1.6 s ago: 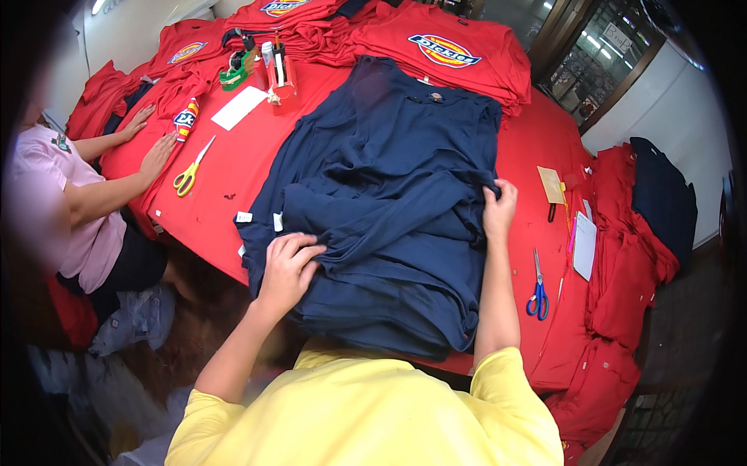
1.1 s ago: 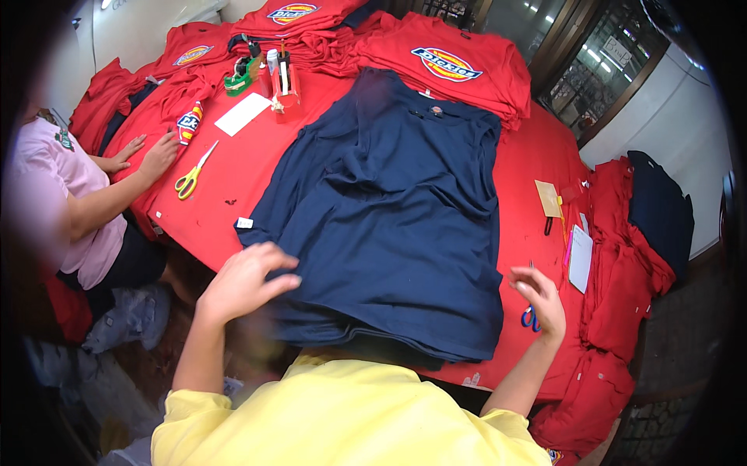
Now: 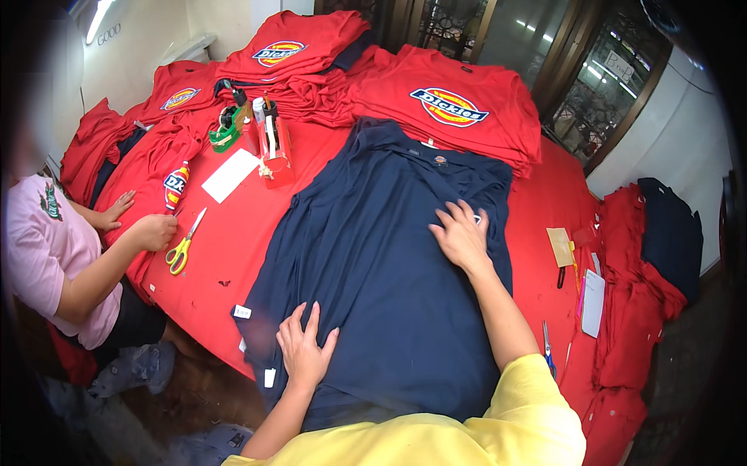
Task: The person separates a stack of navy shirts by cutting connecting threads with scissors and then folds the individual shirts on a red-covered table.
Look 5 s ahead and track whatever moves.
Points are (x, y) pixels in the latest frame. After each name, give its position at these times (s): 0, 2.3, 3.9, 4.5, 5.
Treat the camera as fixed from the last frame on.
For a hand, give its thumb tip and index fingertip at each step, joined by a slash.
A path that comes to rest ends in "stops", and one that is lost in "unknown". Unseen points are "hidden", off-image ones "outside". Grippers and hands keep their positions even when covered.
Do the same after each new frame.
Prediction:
stack of navy sleeveless shirts: (379, 274) (379, 274) (341, 364) (377, 331) (383, 323)
right hand: (435, 228)/(441, 210) (517, 339)/(520, 333) (494, 275)/(469, 250) (427, 355)/(435, 326) (420, 241)/(427, 216)

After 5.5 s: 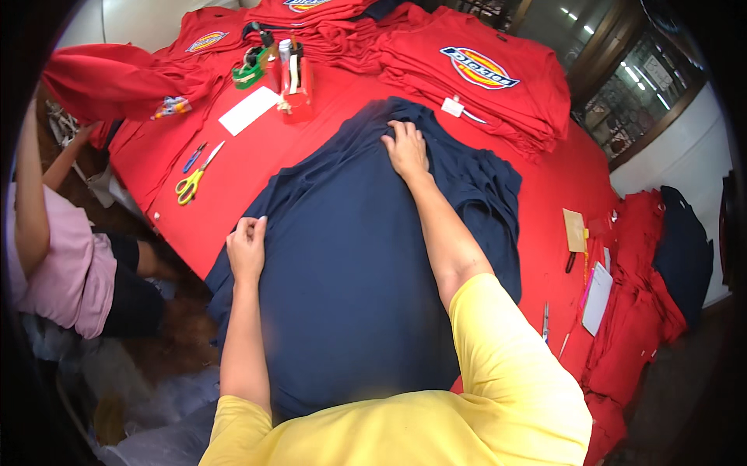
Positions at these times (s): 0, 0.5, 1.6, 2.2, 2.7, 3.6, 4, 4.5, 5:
navy sleeveless shirt: (362, 262) (377, 263) (379, 283) (373, 305) (387, 291) (387, 291) (387, 291) (387, 291) (380, 283)
blue-handled scissors: (545, 326) (545, 326) (545, 326) (545, 326) (563, 319) (576, 258) (570, 274) stops
left hand: (264, 221)/(259, 230) (268, 224)/(260, 225) (241, 269)/(251, 267) (248, 367)/(241, 351) (225, 332)/(213, 326) (288, 274)/(289, 264) (288, 274)/(289, 265) (289, 276)/(290, 266) (348, 176)/(348, 160)
right hand: (384, 138)/(393, 122) (481, 191)/(484, 176) (434, 386)/(441, 383) (504, 379)/(524, 370) (546, 328)/(566, 323) (568, 258)/(575, 268) (580, 297)/(587, 295) (584, 274)/(589, 271) (460, 259)/(467, 227)

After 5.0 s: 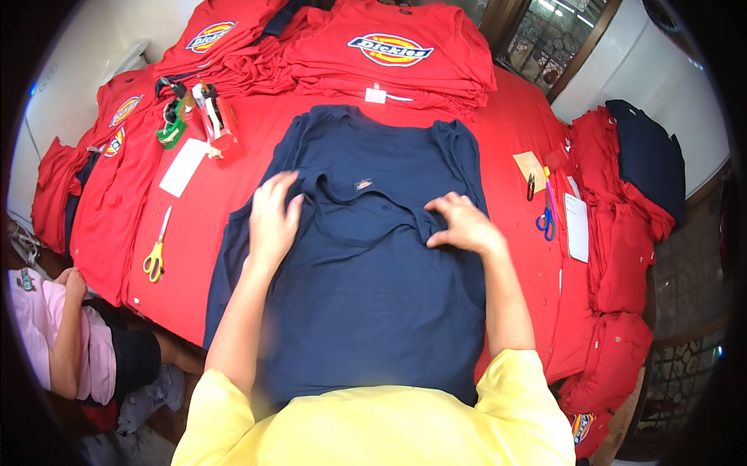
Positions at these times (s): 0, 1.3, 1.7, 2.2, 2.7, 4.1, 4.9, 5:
navy sleeveless shirt: (368, 285) (358, 305) (363, 305) (366, 280) (345, 279) (387, 284) (365, 297) (371, 296)
left hand: (301, 199)/(296, 183) (273, 251)/(280, 249) (278, 252)/(285, 255) (275, 178)/(268, 149) (261, 307)/(248, 296) (446, 179)/(453, 167) (295, 350)/(284, 339) (280, 329)/(273, 326)
right hand: (435, 240)/(432, 207) (464, 258)/(453, 252) (457, 264)/(450, 254) (477, 194)/(472, 195) (299, 152)/(288, 149) (471, 311)/(481, 304) (423, 354)/(434, 348) (447, 345)/(449, 343)

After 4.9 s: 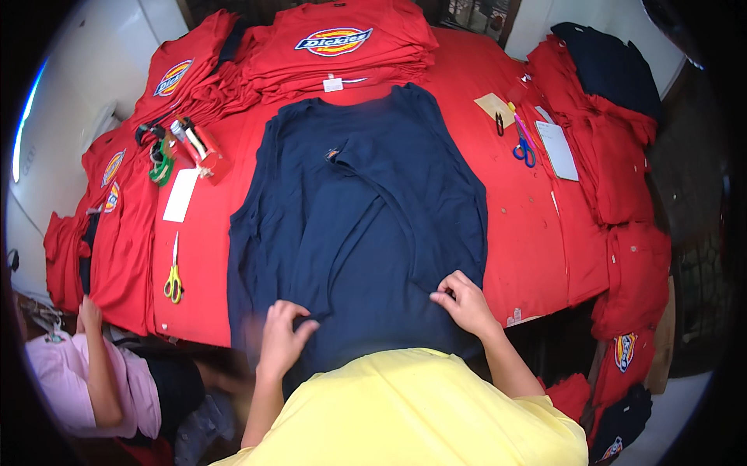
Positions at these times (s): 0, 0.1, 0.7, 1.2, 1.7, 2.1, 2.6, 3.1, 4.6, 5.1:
navy sleeveless shirt: (373, 268) (377, 265) (352, 215) (348, 167) (342, 170) (342, 168) (337, 159) (331, 164) (339, 172) (340, 172)
left hand: (313, 322)/(301, 314) (295, 304)/(288, 303) (138, 141)/(148, 122) (245, 227)/(252, 214) (239, 265)/(237, 244) (222, 248)/(221, 236) (228, 228)/(232, 227) (234, 241)/(228, 222) (233, 256)/(233, 228) (239, 248)/(231, 214)
right hand: (434, 298)/(443, 290) (451, 280)/(454, 279) (569, 74)/(560, 57) (474, 196)/(466, 180) (483, 189)/(479, 182) (468, 196)/(463, 186) (454, 156)/(451, 150) (450, 168)/(448, 161) (466, 171)/(459, 169) (460, 169)/(454, 150)

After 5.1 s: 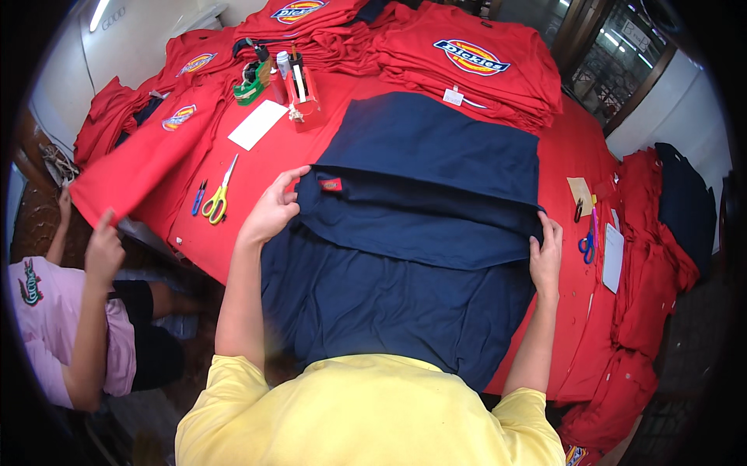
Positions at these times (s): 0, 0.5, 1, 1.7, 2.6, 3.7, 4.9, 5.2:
navy sleeveless shirt: (430, 184) (441, 215) (473, 230) (438, 277) (644, 270) (562, 280) stops
navy sleeveless shirt: (391, 303) (391, 303) (391, 303) (391, 303) (391, 303) (423, 229) (428, 228) (435, 219)
left hand: (298, 207)/(306, 171) (401, 344)/(416, 342) (452, 275)/(457, 265) (411, 300)/(416, 287) (551, 293)/(603, 190) (284, 305)/(284, 298) (375, 267)/(379, 256) (374, 261)/(370, 256)
right hand: (535, 237)/(539, 217) (439, 248)/(435, 225) (511, 238)/(521, 207) (506, 261)/(459, 252) unknown

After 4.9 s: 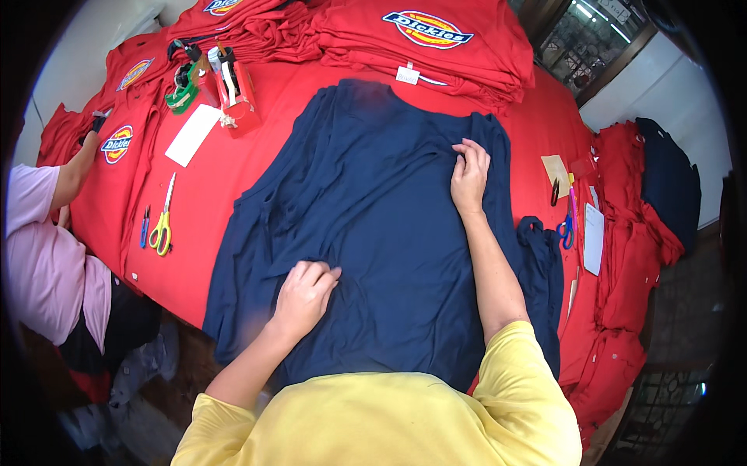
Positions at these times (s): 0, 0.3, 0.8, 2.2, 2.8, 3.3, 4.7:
navy sleeveless shirt: (540, 285) (540, 285) (540, 285) (540, 285) (554, 322) (550, 330) (550, 330)
navy sleeveless shirt: (385, 245) (389, 240) (401, 226) (401, 264) (388, 259) (419, 268) (394, 263)
left hand: (333, 285)/(336, 274) (329, 283)/(325, 277) (365, 102)/(365, 105) (314, 148)/(317, 143) (343, 148)/(344, 138) (366, 170)/(373, 166) (305, 291)/(285, 264)
right hand: (461, 156)/(458, 148) (479, 140)/(478, 130) (479, 130)/(484, 130) (494, 206)/(499, 187) (529, 244)/(532, 239) (528, 236)/(529, 230) (371, 278)/(367, 262)

